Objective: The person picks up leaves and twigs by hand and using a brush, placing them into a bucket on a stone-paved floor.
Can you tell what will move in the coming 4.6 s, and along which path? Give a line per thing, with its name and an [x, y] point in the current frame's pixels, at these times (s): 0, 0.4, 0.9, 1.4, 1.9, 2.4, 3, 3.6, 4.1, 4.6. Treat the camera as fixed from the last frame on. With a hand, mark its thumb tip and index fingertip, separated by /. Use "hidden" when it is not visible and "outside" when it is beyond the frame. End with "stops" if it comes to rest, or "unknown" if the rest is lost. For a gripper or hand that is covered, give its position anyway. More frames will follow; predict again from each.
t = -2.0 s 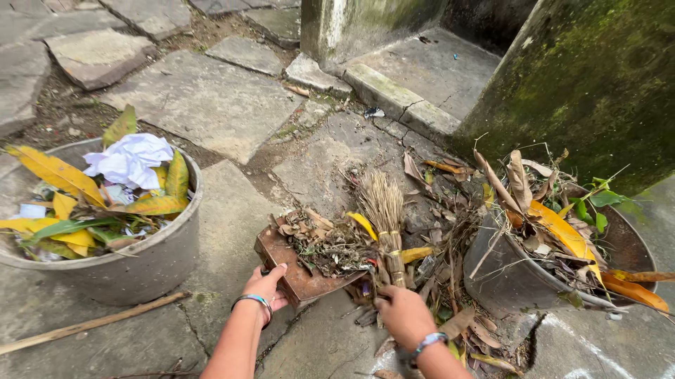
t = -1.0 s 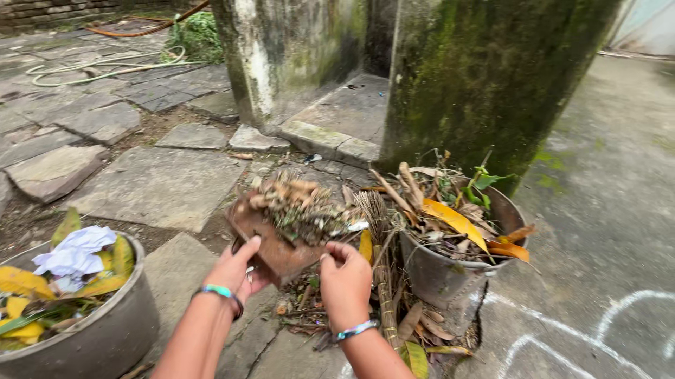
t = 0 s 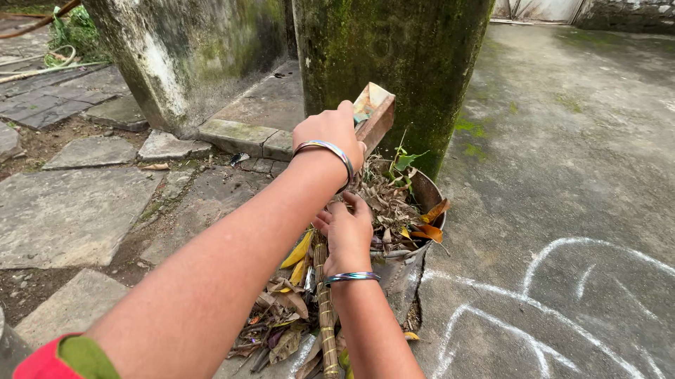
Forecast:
rusty metal dustpan: [371, 118] [273, 141] [163, 325] [195, 377] [221, 351] [215, 361] [221, 366] [215, 372] [215, 378] outside
straw hand broom: [324, 300] [324, 300] [324, 300] [329, 278] [270, 307] [293, 310] [315, 328] [313, 288] stops
pile of brown and yellow leaves: [283, 300] [283, 300] [283, 300] [283, 300] [230, 312] [193, 338] [156, 376] [146, 372] [178, 358] [232, 335]
long thin twig: hidden hidden [263, 238] [263, 238] [256, 242] [127, 336] stops
left hand: [357, 147]/[338, 123] [260, 156]/[225, 117] [138, 335]/[102, 326] outside [193, 368]/[186, 373] [189, 373]/outside [195, 377]/outside outside outside [191, 374]/[157, 375]
right hand: [334, 202]/[342, 193] [290, 213]/[285, 201] [267, 341]/[265, 324] [331, 348]/[346, 327] [304, 345]/[300, 315] [290, 312]/[281, 301] [302, 340]/[300, 337] [293, 303]/[288, 298] [297, 310]/[284, 298] [302, 320]/[303, 313]

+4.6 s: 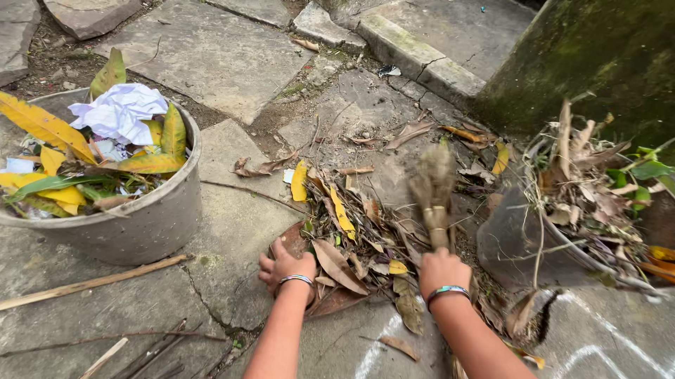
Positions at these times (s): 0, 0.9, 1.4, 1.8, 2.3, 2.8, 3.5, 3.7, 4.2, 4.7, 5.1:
straw hand broom: [439, 237] [442, 260] stops
pile of brown and yellow leaves: [353, 242] [349, 230] [350, 226] [355, 244] stops
thick brown stick: hidden hidden [395, 170] [350, 168] [374, 142] [389, 203] [389, 203] [372, 201] [343, 180] [347, 160] [350, 125]
thin curved twig: hidden hidden hidden [354, 143] [352, 109] [387, 154] [405, 169] [394, 171] [395, 180] [411, 188] [406, 210]
left hand: [308, 258]/[276, 241] [316, 243]/[292, 223] [328, 236]/[306, 215] [367, 188]/[360, 186] [400, 168]/[405, 172] [369, 211]/[371, 221] [352, 243]/[347, 215] [380, 221]/[375, 203] [348, 174]/[338, 179] [346, 164]/[347, 157] [348, 138]/[351, 130]
right hand: [431, 267]/[430, 259] [399, 234]/[403, 221] [410, 205]/[409, 202] [386, 220]/[380, 215] [389, 214]/[387, 196] [427, 239]/[422, 209] [433, 242]/[436, 219] [425, 238]/[426, 217] [416, 228]/[413, 214] [422, 240]/[419, 230] [444, 242]/[437, 231]

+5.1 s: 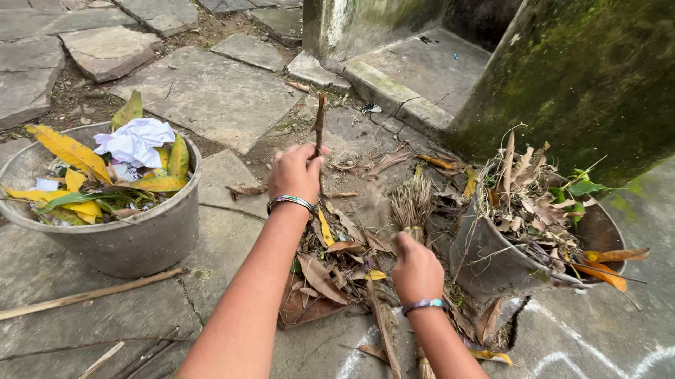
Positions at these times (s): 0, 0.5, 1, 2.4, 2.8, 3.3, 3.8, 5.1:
thick brown stick: [319, 147] [299, 139] [385, 217] [264, 244] [131, 290] [98, 336] stops
thin curved twig: [374, 221] [392, 193] [322, 187] [106, 273] hidden hidden hidden hidden
left hand: [321, 160]/[324, 154] [308, 152]/[311, 149] [366, 230]/[369, 227] [245, 230]/[242, 227] [208, 250]/[206, 245] [273, 241]/[270, 236] [289, 239]/[287, 238] [298, 230]/[297, 227]
right hand: [407, 247]/[401, 238] [407, 244]/[407, 237] [391, 243]/[392, 242] [298, 269]/[283, 260] [193, 307]/[182, 278] [299, 266]/[290, 261] [364, 240]/[364, 230] [343, 237]/[346, 234]

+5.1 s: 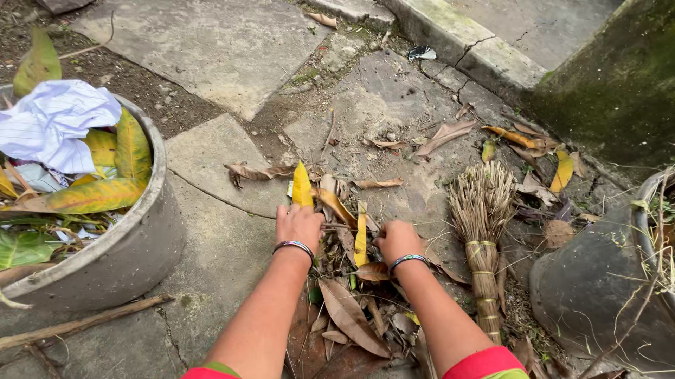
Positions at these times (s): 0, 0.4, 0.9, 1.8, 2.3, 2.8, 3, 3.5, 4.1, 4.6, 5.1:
straw hand broom: [484, 279] [484, 279] [484, 279] [484, 279] [484, 279] [484, 279] [484, 279] [471, 290] [444, 274] [326, 198] [445, 259]
pile of brown and yellow leaves: [353, 274] [353, 274] [353, 274] [353, 274] [353, 274] [353, 274] [353, 274] [353, 274] [370, 266] [389, 287] [357, 288]
long thin twig: [248, 211] [258, 211] [247, 209] [190, 274] outside hidden hidden hidden hidden hidden hidden
short dark twig: hidden [428, 214] [395, 198] outside outside hidden hidden hidden hidden hidden hidden
left hand: [318, 231]/[317, 226] [320, 209]/[319, 211] [312, 192]/[314, 192] [196, 289]/[172, 273] [53, 375]/[43, 355] [251, 375]/[259, 348] [357, 378]/[351, 344] [331, 340]/[329, 324] [363, 298]/[356, 270] [317, 222]/[314, 210] [295, 224]/[297, 221]
right hand: [377, 240]/[380, 235] [412, 214]/[413, 209] [382, 198]/[380, 200] [173, 343]/[154, 342] outside [285, 351]/[267, 351] [396, 334]/[387, 323] [482, 369]/[484, 347] [426, 318]/[461, 301] [345, 259]/[346, 235] [419, 257]/[416, 246]

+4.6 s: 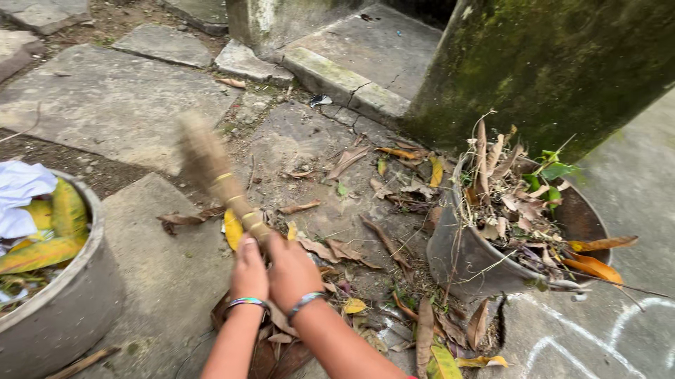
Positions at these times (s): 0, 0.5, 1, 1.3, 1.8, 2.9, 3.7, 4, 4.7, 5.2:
rusty metal dustpan: [269, 339] [269, 339] [269, 339] [269, 339] [261, 348] [253, 342] [284, 279] [310, 254] [552, 128] [650, 129]
straw hand broom: [253, 223] [353, 245] [341, 253] [359, 262] [442, 262] [445, 348] [432, 298] stops
pile of brown and yellow leaves: [311, 274] [287, 281] [293, 285] [295, 293] [304, 306] [274, 314] [300, 241] [308, 208] [557, 153] [637, 214]
left hand: [249, 243]/[247, 237] [233, 254]/[235, 254] [238, 253]/[241, 255] [242, 254]/[242, 255] [242, 347]/[221, 352] [246, 337]/[217, 333] [264, 288]/[250, 285] [262, 247]/[244, 239] [478, 105]/[433, 100] [597, 121]/[591, 81]
right hand: [272, 260]/[270, 242] [322, 240]/[320, 235] [320, 259]/[317, 252] [338, 257]/[329, 254] [420, 265]/[423, 262] [432, 362]/[411, 346] [391, 298]/[403, 288] [400, 273]/[407, 272] [609, 103]/[578, 93] [609, 127]/[605, 77]

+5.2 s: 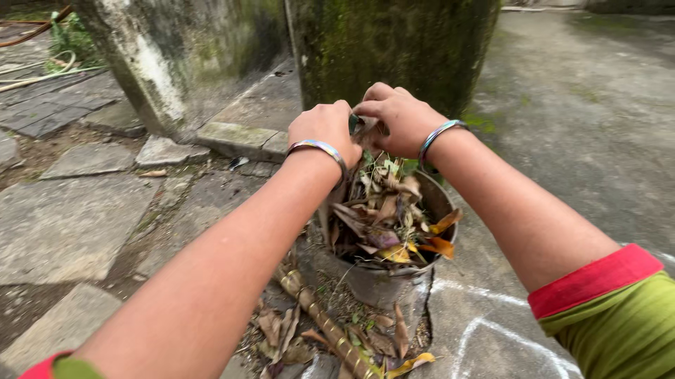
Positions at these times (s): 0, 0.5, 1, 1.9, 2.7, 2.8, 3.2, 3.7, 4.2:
rusty metal dustpan: [348, 158] [367, 143] [385, 198] [386, 153] [382, 189] [387, 172] [353, 187] [360, 222] [324, 215]
pile of brown and yellow leaves: [380, 216] [380, 216] [369, 241] [376, 225] [372, 239] [374, 231] [367, 238] [367, 264] [367, 244]
left hand: [354, 149]/[340, 121] [359, 117]/[370, 79] [374, 177]/[389, 146] [375, 130]/[393, 100] [373, 172]/[378, 157] [372, 157]/[377, 137] [355, 163]/[364, 137] [361, 203]/[366, 183] [326, 186]/[329, 154]
right hand: [376, 146]/[354, 113] [401, 112]/[383, 84] [411, 170]/[391, 149] [409, 130]/[413, 120] [393, 174]/[396, 159] [397, 154]/[399, 142] [385, 159]/[384, 147] [393, 209]/[386, 187] [360, 179]/[355, 163]

